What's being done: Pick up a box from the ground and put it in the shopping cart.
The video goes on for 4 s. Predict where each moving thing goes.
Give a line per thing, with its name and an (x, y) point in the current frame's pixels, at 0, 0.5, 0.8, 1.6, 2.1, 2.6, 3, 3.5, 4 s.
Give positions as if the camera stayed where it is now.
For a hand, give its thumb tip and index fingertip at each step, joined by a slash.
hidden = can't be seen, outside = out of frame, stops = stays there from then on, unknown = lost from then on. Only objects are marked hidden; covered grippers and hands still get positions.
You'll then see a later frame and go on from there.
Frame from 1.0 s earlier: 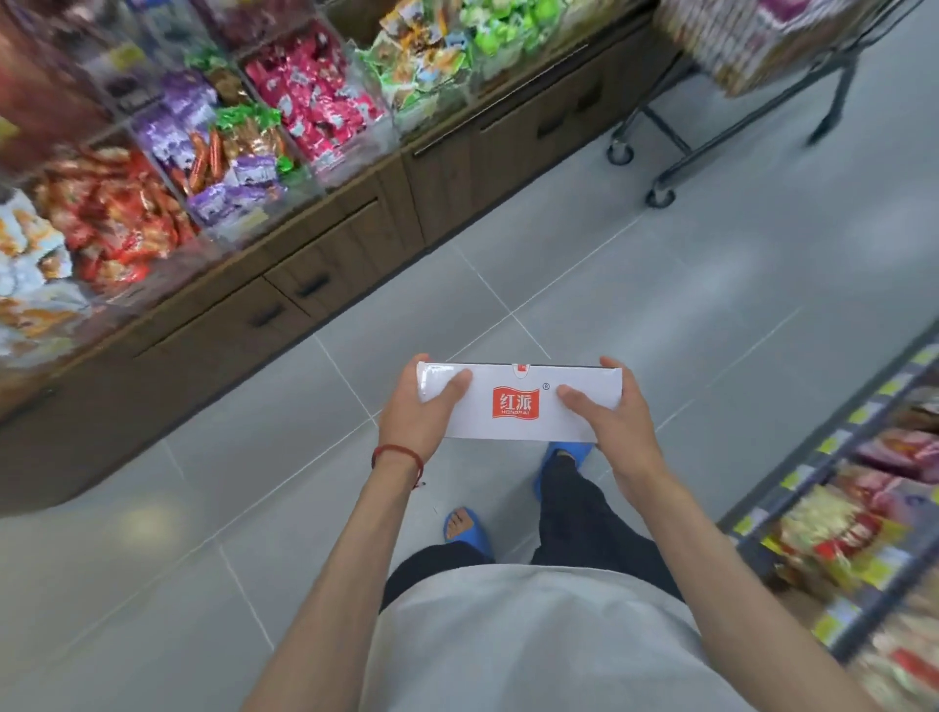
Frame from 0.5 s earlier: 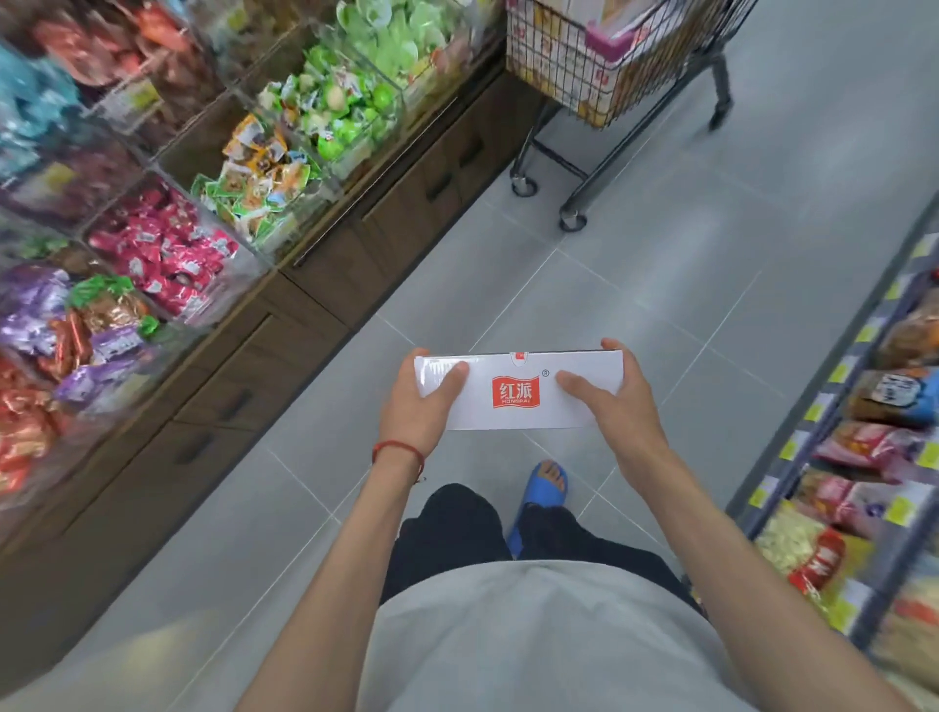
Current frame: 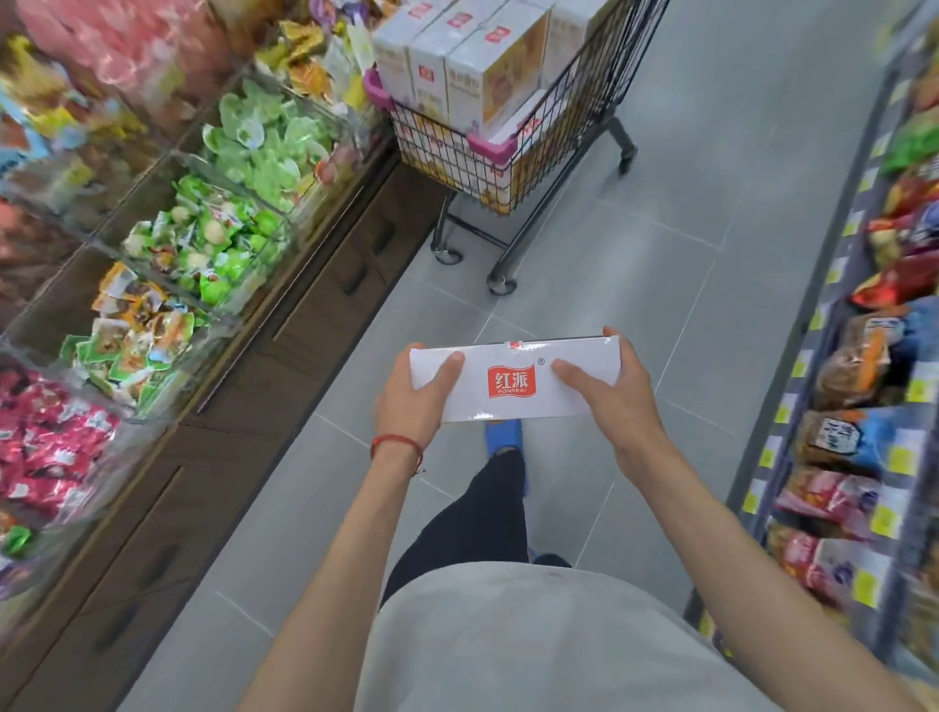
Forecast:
white box with red logo: (514, 380) (551, 160) (578, 58) outside outside (537, 40) (536, 49) stops
left hand: (459, 350)/(439, 354) (496, 136)/(475, 145) (526, 35)/(499, 59) outside/(481, 13) (502, 2)/(501, 24) (511, 36)/(494, 81) (511, 51)/(493, 93) (523, 46)/(474, 75) (516, 56)/(468, 79)
right hand: (558, 360)/(599, 327) (593, 145)/(619, 138) (614, 45)/(633, 30) outside outside (562, 25)/(556, 17) (571, 33)/(556, 9) (568, 33)/outside (570, 46)/(552, 3)

